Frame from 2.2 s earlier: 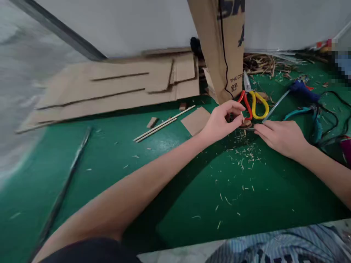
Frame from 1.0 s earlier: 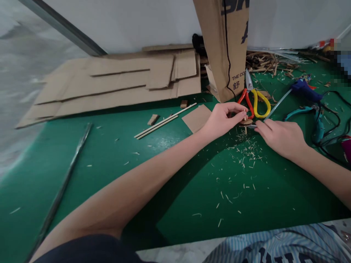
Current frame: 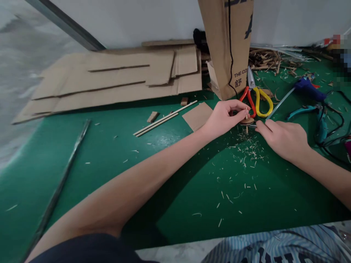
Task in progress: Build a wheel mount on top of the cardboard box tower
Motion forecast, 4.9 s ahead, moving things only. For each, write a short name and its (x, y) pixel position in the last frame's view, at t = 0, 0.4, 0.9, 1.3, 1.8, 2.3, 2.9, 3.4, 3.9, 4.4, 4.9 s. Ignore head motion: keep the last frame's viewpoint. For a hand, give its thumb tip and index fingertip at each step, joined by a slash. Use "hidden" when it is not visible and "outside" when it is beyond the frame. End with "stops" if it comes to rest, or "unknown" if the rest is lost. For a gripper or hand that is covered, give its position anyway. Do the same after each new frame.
small metal craft knife: (253, 126) (254, 133) (255, 132) (254, 128) (254, 131) (255, 128) (254, 133) (254, 133) (254, 133) (256, 130) (256, 127)
right hand: (266, 129)/(260, 125) (267, 133)/(265, 134) (267, 133)/(260, 128) (266, 130)/(260, 125) (267, 132)/(263, 130) (267, 130)/(260, 125) (269, 133)/(260, 129) (272, 136)/(260, 130) (270, 135)/(261, 131) (268, 133)/(261, 128) (266, 130)/(263, 125)

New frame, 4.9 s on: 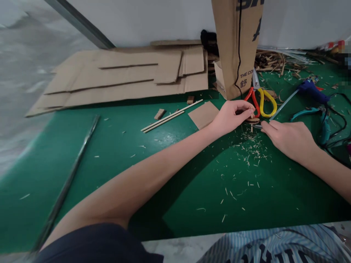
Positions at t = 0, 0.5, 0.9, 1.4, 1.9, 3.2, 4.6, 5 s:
left hand: (253, 112)/(254, 116) (254, 111)/(255, 116) (253, 111)/(254, 115) (234, 108)/(245, 104) (236, 111)/(236, 113) (252, 110)/(253, 109) (253, 112)/(252, 110) (254, 113)/(252, 110)

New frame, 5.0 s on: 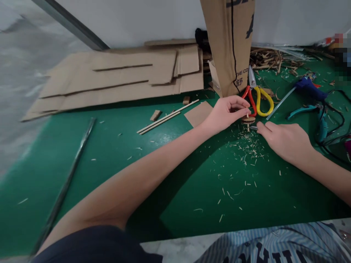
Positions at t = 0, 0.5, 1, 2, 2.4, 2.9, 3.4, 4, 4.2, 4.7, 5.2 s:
right hand: (271, 131)/(260, 125) (267, 130)/(261, 125) (265, 128)/(261, 123) (267, 133)/(260, 128) (267, 129)/(260, 123) (266, 130)/(260, 124) (269, 134)/(264, 134) (273, 134)/(262, 129) (269, 135)/(264, 132) (261, 128)/(263, 125) (268, 129)/(263, 127)

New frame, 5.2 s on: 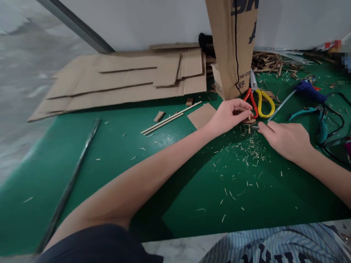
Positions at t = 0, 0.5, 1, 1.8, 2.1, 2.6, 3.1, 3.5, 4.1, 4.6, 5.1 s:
right hand: (269, 130)/(264, 128) (268, 135)/(264, 131) (270, 132)/(262, 127) (275, 137)/(263, 132) (272, 133)/(265, 130) (272, 136)/(265, 133) (272, 134)/(263, 130) (270, 130)/(265, 128) stops

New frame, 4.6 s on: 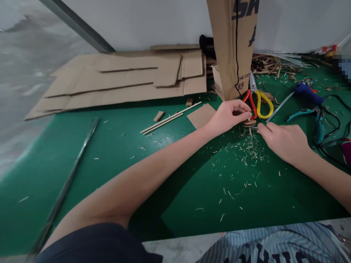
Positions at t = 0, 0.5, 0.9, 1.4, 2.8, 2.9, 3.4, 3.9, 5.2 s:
right hand: (269, 132)/(263, 127) (268, 132)/(265, 130) (268, 134)/(267, 135) (269, 137)/(265, 135) (268, 134)/(265, 131) (268, 131)/(263, 127) (267, 129)/(264, 127) (270, 134)/(264, 131) (271, 132)/(264, 126)

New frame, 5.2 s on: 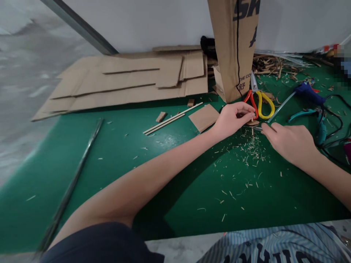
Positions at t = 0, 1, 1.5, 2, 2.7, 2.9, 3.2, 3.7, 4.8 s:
right hand: (272, 132)/(265, 127) (270, 133)/(265, 130) (270, 131)/(265, 126) (273, 135)/(265, 130) (271, 130)/(265, 127) (271, 131)/(265, 128) (276, 137)/(266, 135) (272, 135)/(265, 131) (270, 134)/(265, 131)

